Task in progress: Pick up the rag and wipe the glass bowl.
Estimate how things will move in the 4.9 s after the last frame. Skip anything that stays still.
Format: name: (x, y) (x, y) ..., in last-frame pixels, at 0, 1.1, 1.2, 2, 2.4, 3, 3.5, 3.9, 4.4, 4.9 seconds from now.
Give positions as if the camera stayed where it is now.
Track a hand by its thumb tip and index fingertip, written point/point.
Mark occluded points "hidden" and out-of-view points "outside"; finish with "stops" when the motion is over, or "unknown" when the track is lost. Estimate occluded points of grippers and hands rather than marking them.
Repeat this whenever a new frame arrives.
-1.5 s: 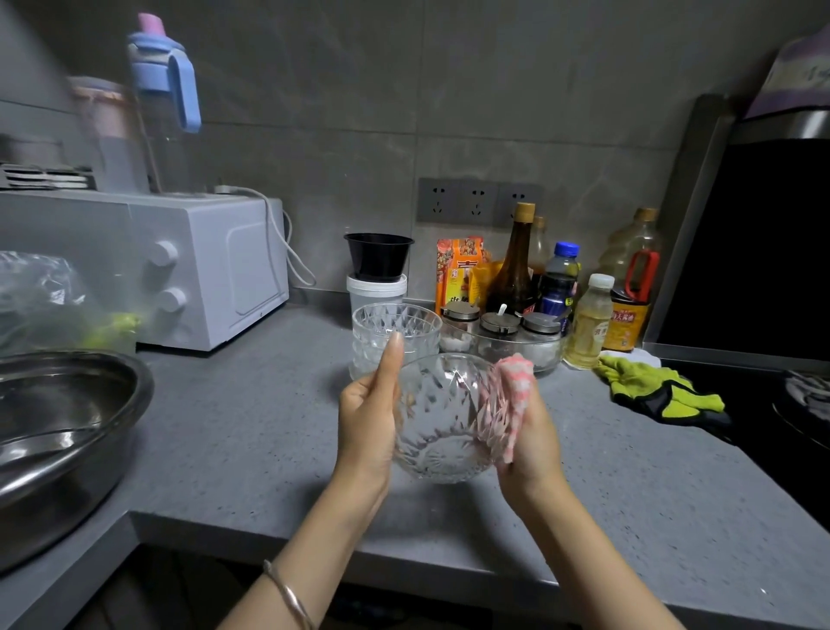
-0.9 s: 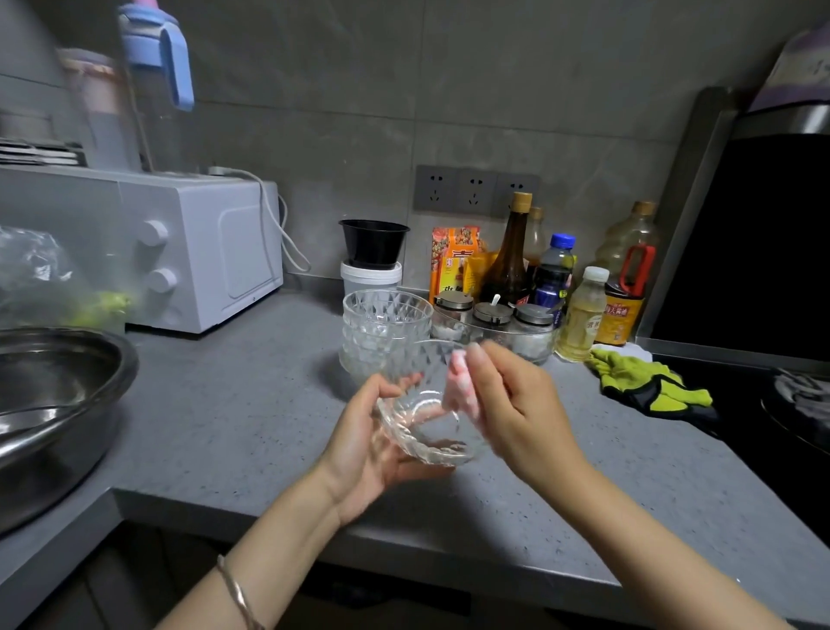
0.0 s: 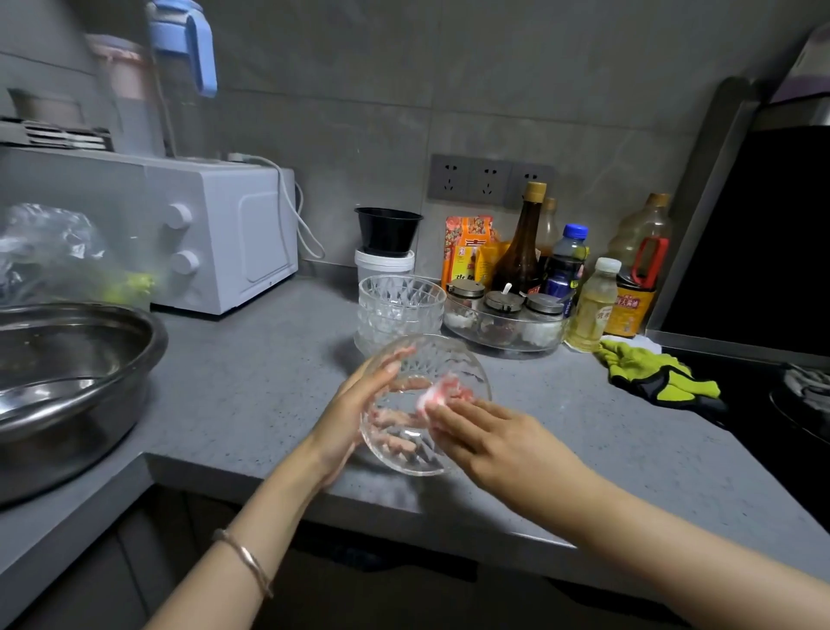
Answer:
patterned clear glass bowl: (425, 404) (464, 391) (461, 388) (460, 410) (475, 392) (471, 392) (492, 386) (478, 462) (477, 416) (477, 418)
pink and white striped rag: (444, 396) (425, 433) (424, 403) (475, 410) (439, 411) (437, 409) (448, 426) (478, 403) (451, 423) (444, 415)
left hand: (405, 364)/(419, 342) (416, 365)/(425, 335) (412, 359)/(424, 332) (430, 364)/(447, 342) (440, 374)/(449, 342) (441, 357)/(447, 334) (466, 377)/(458, 337) (473, 384)/(490, 380) (450, 355)/(473, 349) (446, 362)/(471, 350)
right hand: (474, 449)/(446, 435) (421, 462)/(399, 380) (427, 462)/(394, 402) (506, 445)/(472, 431) (435, 457)/(414, 413) (428, 453)/(409, 417) (427, 436)/(425, 418) (548, 450)/(494, 432) (491, 537)/(440, 440) (474, 517)/(435, 442)

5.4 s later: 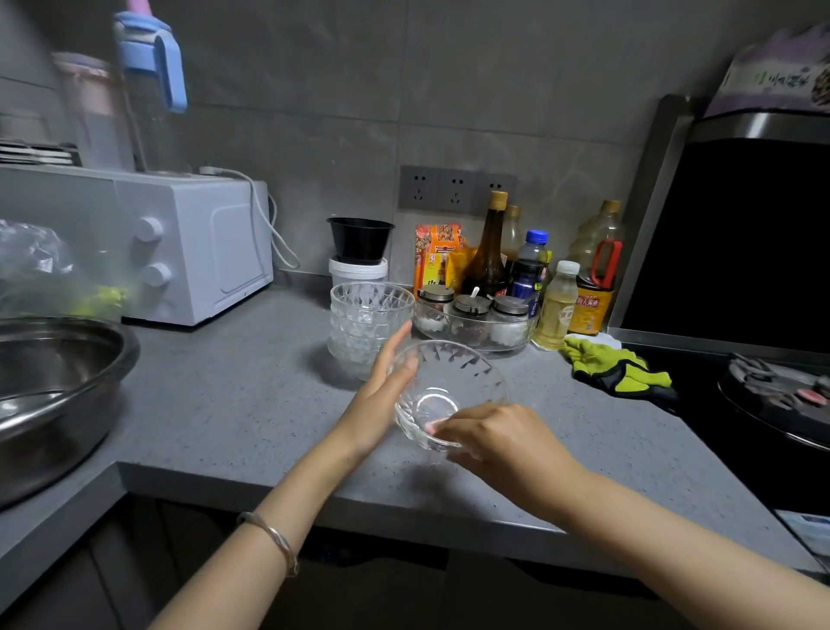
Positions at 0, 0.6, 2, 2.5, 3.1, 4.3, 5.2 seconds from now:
patterned clear glass bowl: (450, 396) (444, 418) (476, 397) (466, 388) (464, 391) (483, 393) (460, 356)
pink and white striped rag: (437, 427) (473, 394) (507, 387) (525, 380) (520, 378) (521, 375) (535, 368)
left hand: (427, 349)/(425, 319) (395, 336)/(396, 404) (476, 322)/(450, 390) (415, 316)/(445, 360) (422, 321)/(451, 334) (483, 305)/(467, 364) (411, 300)/(446, 316)
right hand: (447, 463)/(430, 440) (491, 374)/(460, 367) (487, 330)/(492, 381) (510, 321)/(508, 373) (515, 325)/(491, 365) (499, 306)/(505, 367) (536, 318)/(497, 339)

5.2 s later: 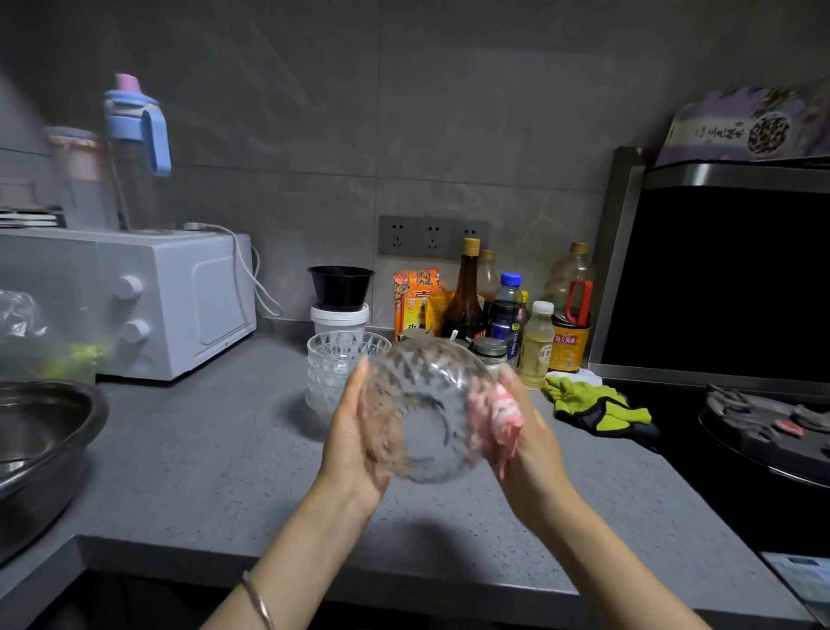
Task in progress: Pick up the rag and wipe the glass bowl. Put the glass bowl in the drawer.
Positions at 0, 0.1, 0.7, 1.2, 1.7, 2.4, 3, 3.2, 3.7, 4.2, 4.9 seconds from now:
patterned clear glass bowl: (425, 410) (416, 400) (414, 439) (410, 448) (411, 447) (416, 421) (413, 429) (440, 442) (413, 470) (578, 537) outside
pink and white striped rag: (498, 421) (480, 425) (458, 429) (469, 422) (426, 455) (417, 462) (423, 470) (415, 454) (487, 480) (533, 515) (533, 515)
left hand: (376, 356)/(413, 369) (362, 356)/(401, 365) (368, 384)/(394, 402) (369, 390)/(386, 419) (378, 392)/(410, 418) (363, 380)/(397, 410) (366, 374)/(396, 410) (392, 395)/(427, 418) (382, 409)/(394, 429) (572, 464)/(561, 479) outside
right hand: (495, 370)/(461, 392) (493, 381)/(452, 396) (436, 406)/(432, 351) (466, 372)/(471, 369) (423, 394)/(428, 386) (409, 473)/(407, 406) (416, 477)/(434, 401) (412, 442)/(415, 379) (485, 453)/(490, 487) (615, 459)/(572, 449) outside

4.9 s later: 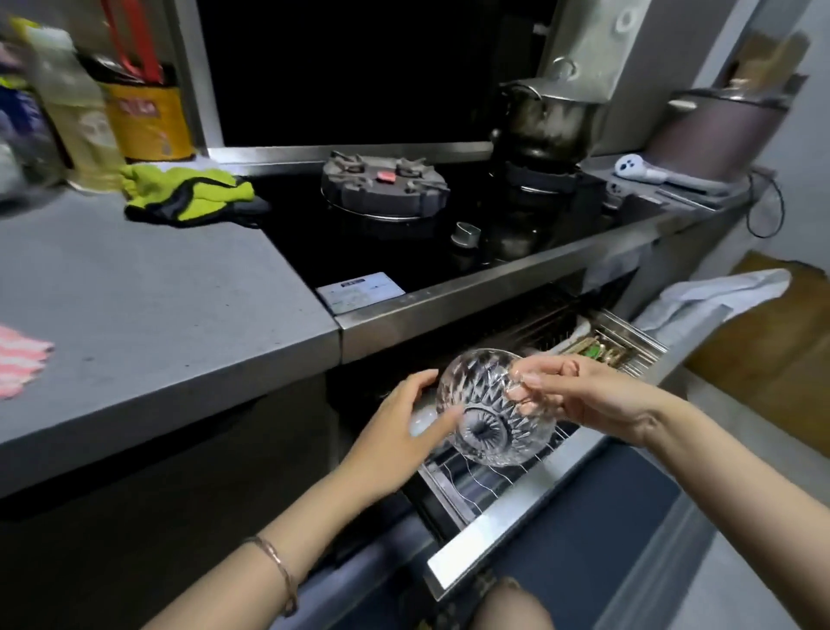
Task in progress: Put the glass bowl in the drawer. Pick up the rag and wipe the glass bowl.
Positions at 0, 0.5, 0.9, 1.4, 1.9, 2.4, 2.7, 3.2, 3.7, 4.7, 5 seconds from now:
patterned clear glass bowl: (495, 407) (480, 444) (465, 466) (464, 474) (460, 479) (458, 489) (458, 489) hidden hidden hidden hidden
pink and white striped rag: (18, 360) (18, 360) (18, 360) (18, 360) (18, 360) (18, 360) (18, 360) outside (25, 357) outside (27, 395)
left hand: (467, 407)/(446, 370) (470, 485)/(435, 404) (469, 488)/(433, 409) (468, 489)/(434, 410) (468, 491)/(435, 415) (416, 420)/(419, 401) (205, 376)/(228, 366) outside outside outside outside
right hand: (527, 393)/(506, 388) (478, 424)/(473, 430) (459, 444)/(456, 450) (456, 453)/(453, 458) (454, 461)/(457, 472) (413, 369)/(409, 354) (231, 341)/(226, 333) (8, 375)/(34, 359) outside/(22, 350) (11, 234)/outside (106, 328)/(78, 337)

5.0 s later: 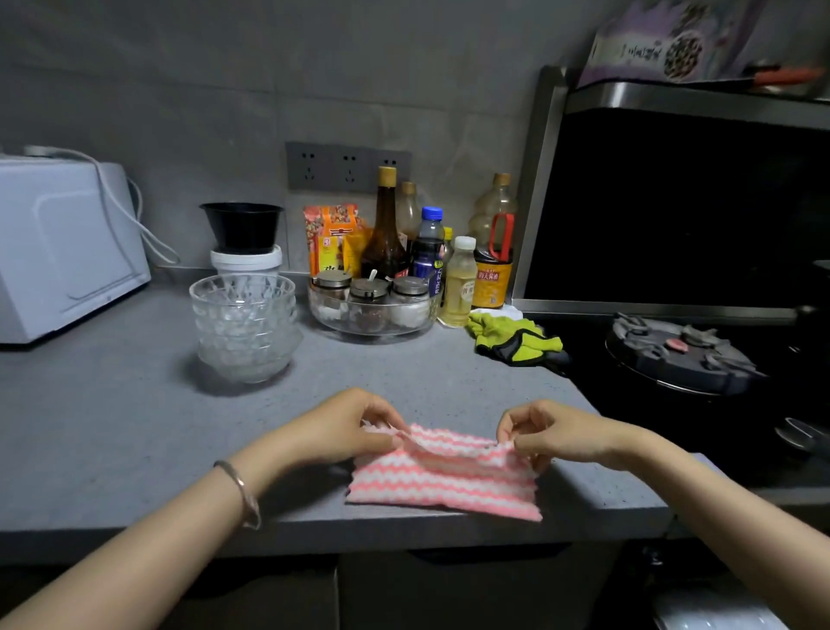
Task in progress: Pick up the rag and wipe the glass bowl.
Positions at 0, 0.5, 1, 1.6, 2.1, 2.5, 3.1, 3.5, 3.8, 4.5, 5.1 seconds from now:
pink and white striped rag: (445, 473) (449, 468) (406, 421) (366, 377) (345, 369) (311, 393) (340, 353) (367, 337) (398, 312) (315, 352) (334, 341)
patterned clear glass bowl: (244, 303) (244, 303) (244, 303) (244, 303) (244, 303) (244, 303) (259, 307) (266, 265) (296, 307) (291, 371) (288, 365)
left hand: (404, 437)/(410, 434) (447, 441)/(436, 415) (434, 368)/(426, 373) (342, 354)/(337, 324) (309, 335)/(312, 332) (304, 328)/(311, 314) (262, 310)/(248, 320) (244, 265)/(233, 282) (225, 273)/(257, 286) (236, 303)/(269, 358) (211, 301)/(224, 359)
right hand: (512, 449)/(504, 452) (501, 431)/(494, 430) (487, 394)/(493, 398) (389, 357)/(388, 340) (363, 345)/(365, 346) (285, 371)/(273, 384) (316, 315)/(300, 336) (333, 290)/(330, 310) (383, 275)/(358, 270) (251, 329)/(264, 273) (299, 310)/(281, 271)

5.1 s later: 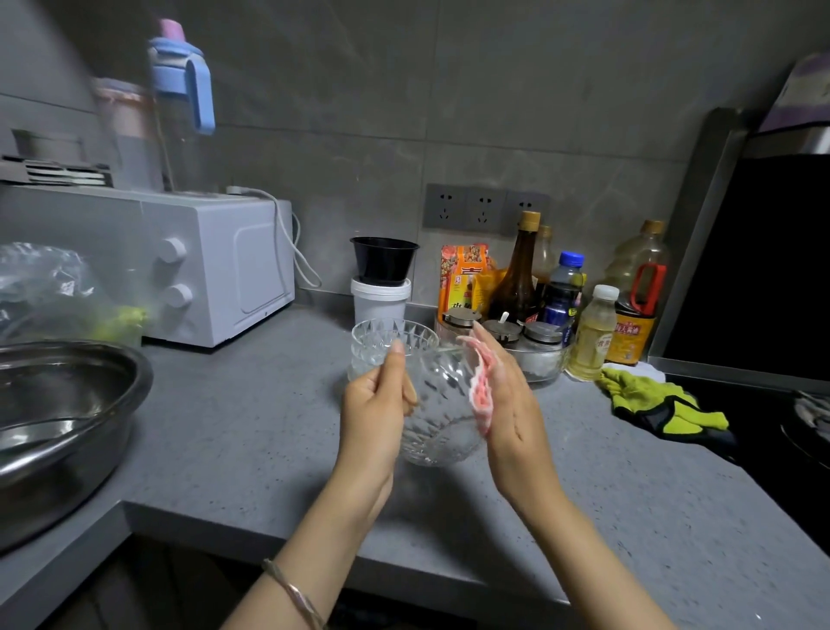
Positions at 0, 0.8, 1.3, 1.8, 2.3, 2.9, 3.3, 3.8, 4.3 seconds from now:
pink and white striped rag: (481, 386) (481, 391) (438, 420) (487, 397) (467, 410) (506, 401) (473, 397) (468, 388) (486, 392)
patterned clear glass bowl: (438, 405) (453, 426) (424, 408) (444, 429) (437, 434) (446, 423) (439, 432) (433, 421) (455, 435)
left hand: (399, 341)/(409, 400) (421, 338)/(444, 393) (385, 334)/(414, 375) (405, 339)/(409, 408) (429, 344)/(419, 410) (403, 331)/(410, 394) (425, 344)/(411, 409) (428, 330)/(421, 386) (449, 354)/(434, 424)
right hand: (491, 364)/(471, 321) (473, 344)/(475, 417) (442, 417)/(448, 348) (485, 351)/(483, 424) (482, 389)/(453, 358) (503, 358)/(476, 408) (484, 358)/(448, 392) (469, 358)/(441, 348) (479, 352)/(478, 415)

